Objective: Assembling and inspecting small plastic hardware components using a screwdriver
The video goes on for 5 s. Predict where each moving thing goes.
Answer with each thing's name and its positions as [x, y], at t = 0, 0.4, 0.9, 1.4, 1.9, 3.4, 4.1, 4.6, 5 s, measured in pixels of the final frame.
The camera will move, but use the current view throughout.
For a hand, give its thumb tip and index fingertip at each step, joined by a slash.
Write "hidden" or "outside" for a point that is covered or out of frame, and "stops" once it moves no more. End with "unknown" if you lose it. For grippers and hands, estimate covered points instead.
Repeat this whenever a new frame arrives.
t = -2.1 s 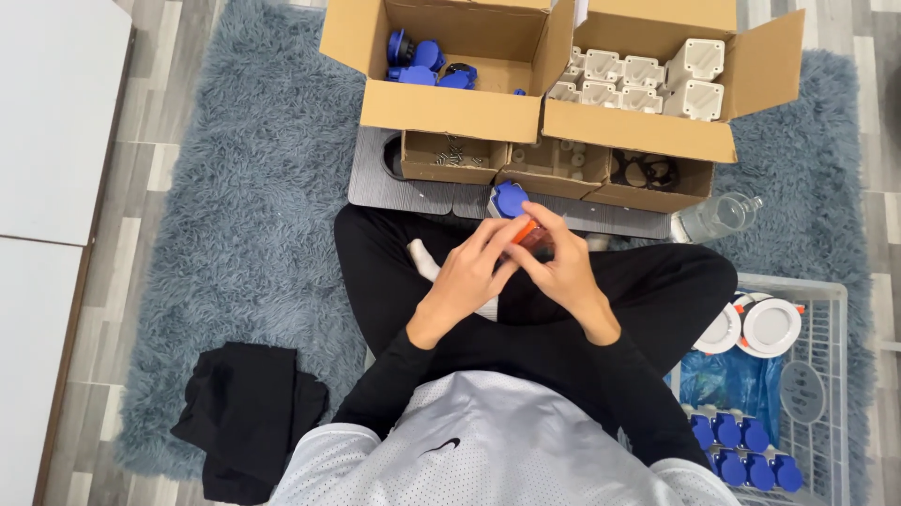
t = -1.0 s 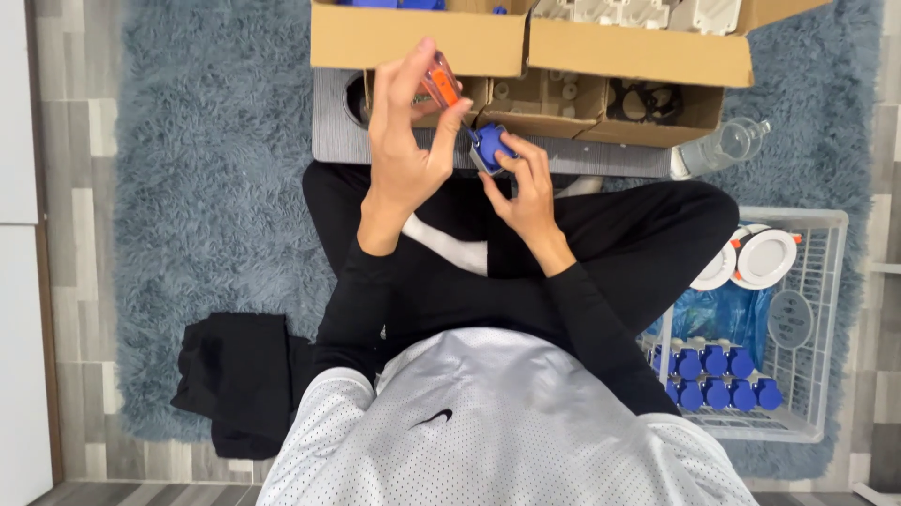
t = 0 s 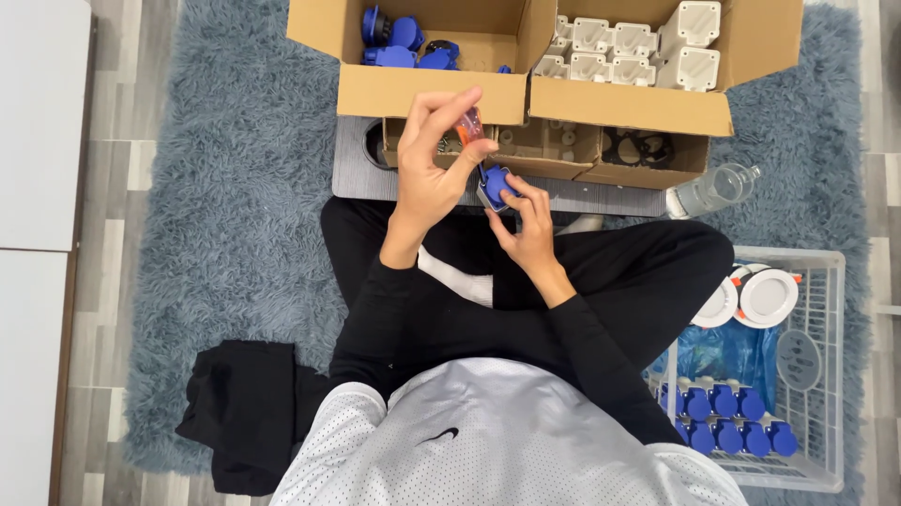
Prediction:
left hand: [494, 140]/[476, 93] [488, 146]/[481, 97] [467, 141]/[480, 101] [475, 143]/[487, 103] [475, 143]/[487, 103] [475, 146]/[490, 107] [494, 149]/[492, 107] [486, 148]/[498, 109] [492, 151]/[494, 109]

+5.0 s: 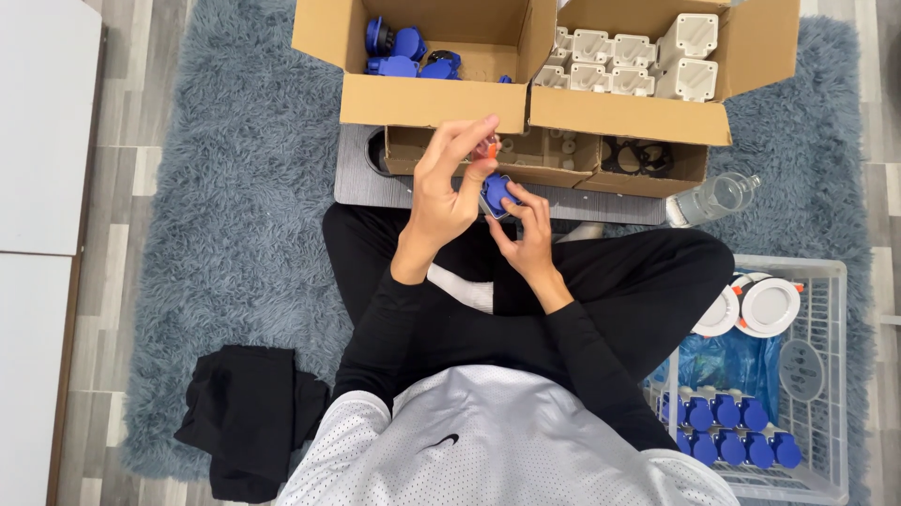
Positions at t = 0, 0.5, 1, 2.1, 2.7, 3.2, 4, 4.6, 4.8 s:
orange-handled screwdriver: [486, 148] [488, 149] [486, 151] [410, 124] [390, 146] [399, 213] [415, 229] stops
left hand: [493, 159]/[495, 118] [505, 160]/[497, 116] [490, 156]/[508, 122] [420, 129]/[386, 109] [400, 156]/[328, 144] [399, 219]/[302, 201] [417, 233]/[338, 208] [414, 229]/[337, 205] [413, 226]/[337, 202]
right hand: [489, 216]/[504, 201] [488, 215]/[503, 201] [488, 215]/[503, 200] [490, 214]/[503, 203] [489, 214]/[502, 201] [504, 219]/[520, 187] [517, 224]/[516, 214] stops

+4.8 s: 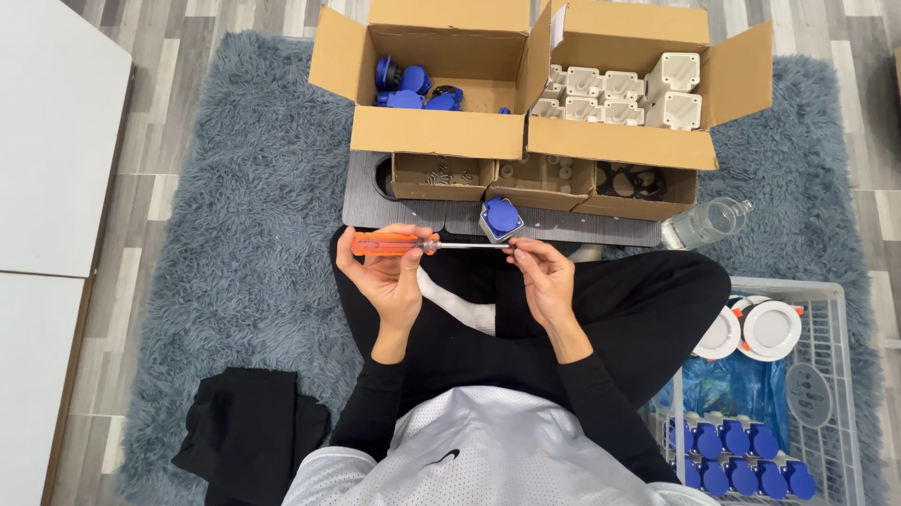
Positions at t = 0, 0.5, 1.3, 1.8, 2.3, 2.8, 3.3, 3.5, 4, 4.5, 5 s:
orange-handled screwdriver: [421, 245] [406, 247] [408, 219] [455, 202] [493, 194] stops
left hand: [420, 247]/[349, 223] [402, 248]/[325, 230] [421, 227]/[354, 197] [472, 210]/[433, 167] [515, 201]/[506, 165] [504, 200]/[499, 164] [507, 202]/[502, 163] [496, 199]/[504, 164] [503, 202]/[502, 164] stops
right hand: [520, 252]/[521, 243] [515, 246]/[516, 221] [493, 240]/[492, 211] [493, 237]/[493, 210] [491, 241]/[499, 223] stops

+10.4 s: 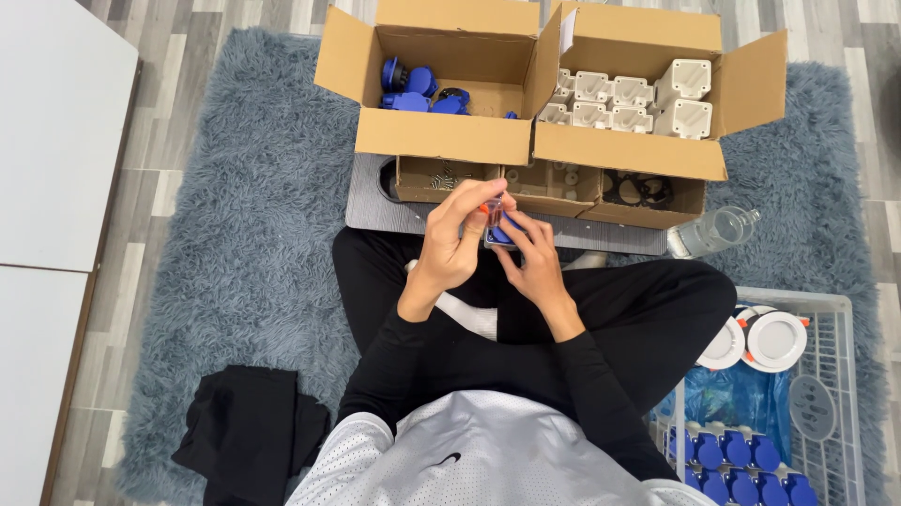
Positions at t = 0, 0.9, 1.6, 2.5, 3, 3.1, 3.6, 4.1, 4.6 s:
orange-handled screwdriver: [490, 208] [489, 207] [488, 213] [489, 215] [488, 215] [490, 211] [501, 214] [499, 257] [504, 381]
left hand: [485, 212]/[508, 182] [484, 213]/[504, 182] [502, 223]/[502, 186] [504, 224]/[500, 186] [500, 221]/[500, 187] [492, 217]/[500, 183] [508, 228]/[512, 180] [506, 287]/[499, 229] [511, 398]/[535, 376]
right hand: [495, 245]/[499, 221] [495, 245]/[498, 219] [496, 245]/[498, 222] [495, 246]/[498, 223] [495, 245]/[499, 224] [495, 245]/[497, 219] [497, 246]/[501, 225] [495, 249]/[502, 227] [490, 241]/[515, 207]

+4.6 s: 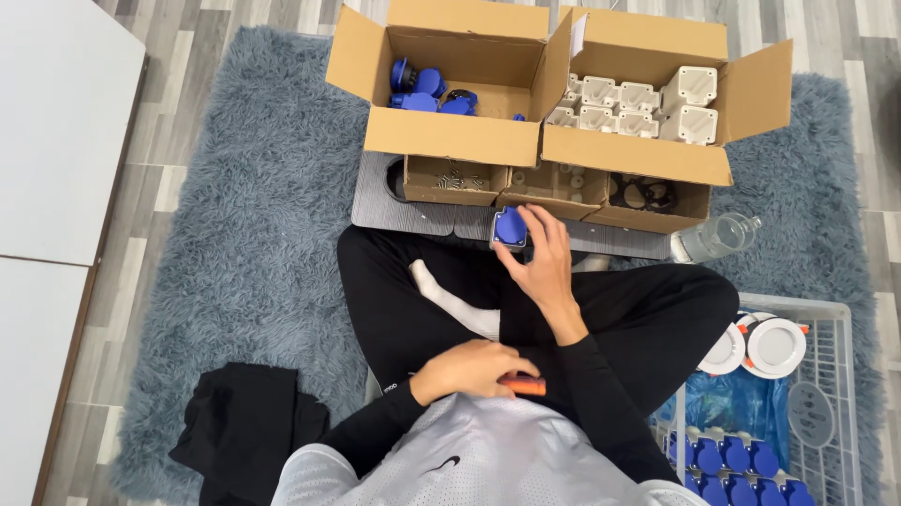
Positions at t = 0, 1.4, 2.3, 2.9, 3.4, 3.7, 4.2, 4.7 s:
white socket box with blue cap: [510, 229] [510, 300] [514, 304] [518, 309] stops
left hand: [514, 399]/[537, 378] [497, 302]/[511, 277] [498, 305]/[506, 275] [510, 327]/[513, 289] [501, 302]/[520, 296] [508, 320]/[520, 293] [513, 326]/[518, 284] [506, 307]/[514, 277]
right hand: [496, 242]/[521, 209] [510, 315]/[519, 268] [512, 323]/[522, 280] [528, 309]/[526, 281] [513, 333]/[518, 297] [514, 334]/[524, 288] stops

